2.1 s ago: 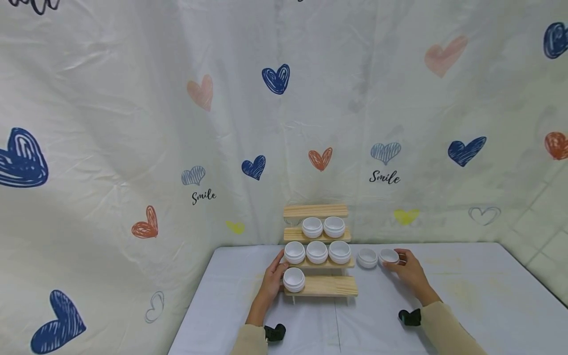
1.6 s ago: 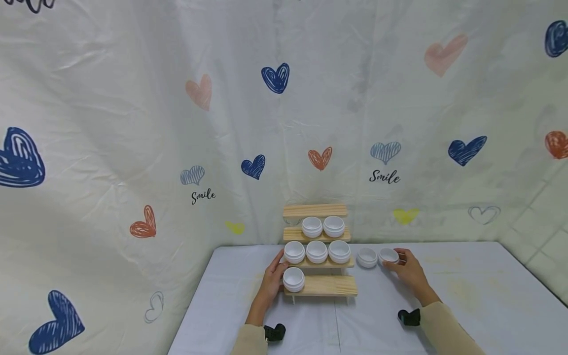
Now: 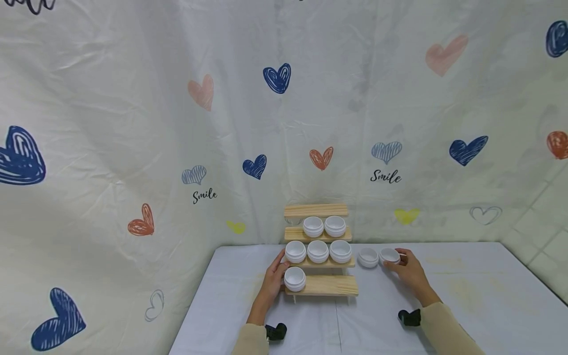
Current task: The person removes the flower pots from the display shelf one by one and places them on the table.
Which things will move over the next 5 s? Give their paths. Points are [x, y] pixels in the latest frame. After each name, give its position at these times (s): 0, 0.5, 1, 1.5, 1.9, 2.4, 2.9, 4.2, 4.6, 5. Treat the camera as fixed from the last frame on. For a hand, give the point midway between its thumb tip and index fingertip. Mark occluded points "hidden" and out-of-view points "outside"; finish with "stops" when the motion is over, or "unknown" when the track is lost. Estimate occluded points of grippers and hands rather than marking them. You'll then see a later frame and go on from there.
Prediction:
right hand: [399, 257] [406, 257] [401, 267] [365, 276] [345, 283] [330, 282] [321, 281] [307, 279] stops

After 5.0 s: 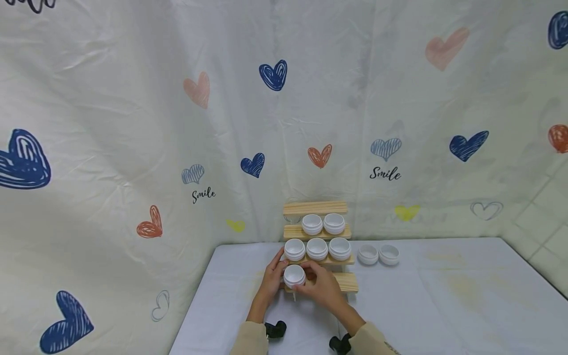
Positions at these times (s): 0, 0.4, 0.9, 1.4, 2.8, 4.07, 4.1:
small white ceramic flower pot: [295, 276] [296, 277] [300, 278] [305, 280] [323, 287] [354, 285] [355, 285]
right hand: [304, 278] [305, 279] [307, 279] [313, 281] [330, 287] [362, 286] [362, 286]

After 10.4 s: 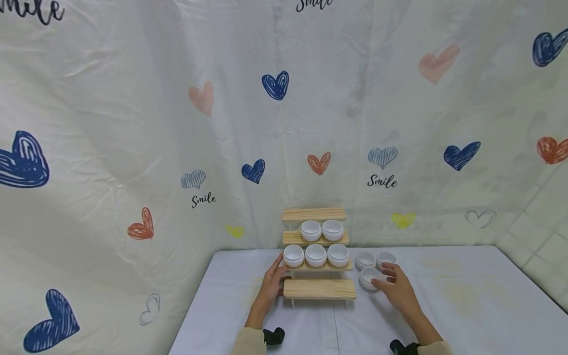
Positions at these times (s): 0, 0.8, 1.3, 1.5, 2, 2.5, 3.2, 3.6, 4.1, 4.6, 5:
right hand: [385, 273] [358, 254] [349, 254] [348, 254] [345, 253] [346, 254] [346, 254] [347, 255] [349, 257] [351, 258] [353, 259]

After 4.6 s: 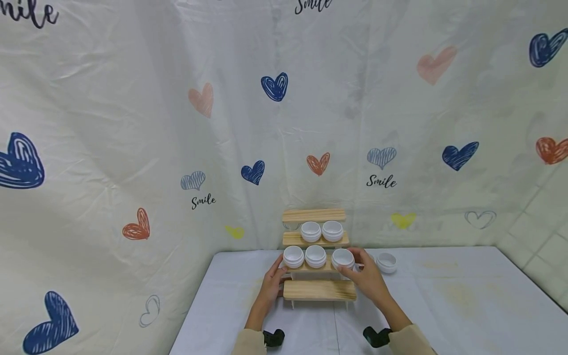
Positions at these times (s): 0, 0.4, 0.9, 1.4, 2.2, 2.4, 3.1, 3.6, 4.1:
small white ceramic flower pot: [343, 259] [344, 260] [349, 265] [359, 271] [373, 277] [377, 278] [385, 280] [390, 282] [393, 283]
right hand: [350, 259] [352, 260] [356, 263] [365, 269] [379, 275] [382, 276] [391, 278] [397, 279] [400, 281]

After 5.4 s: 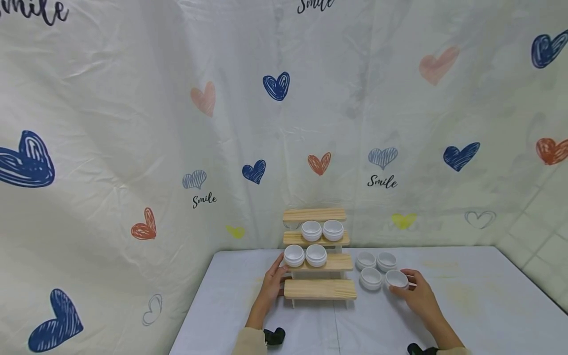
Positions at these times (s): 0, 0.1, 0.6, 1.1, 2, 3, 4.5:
right hand: [405, 279] [404, 279] [403, 277] [402, 277] [403, 277] [403, 277] [375, 261]

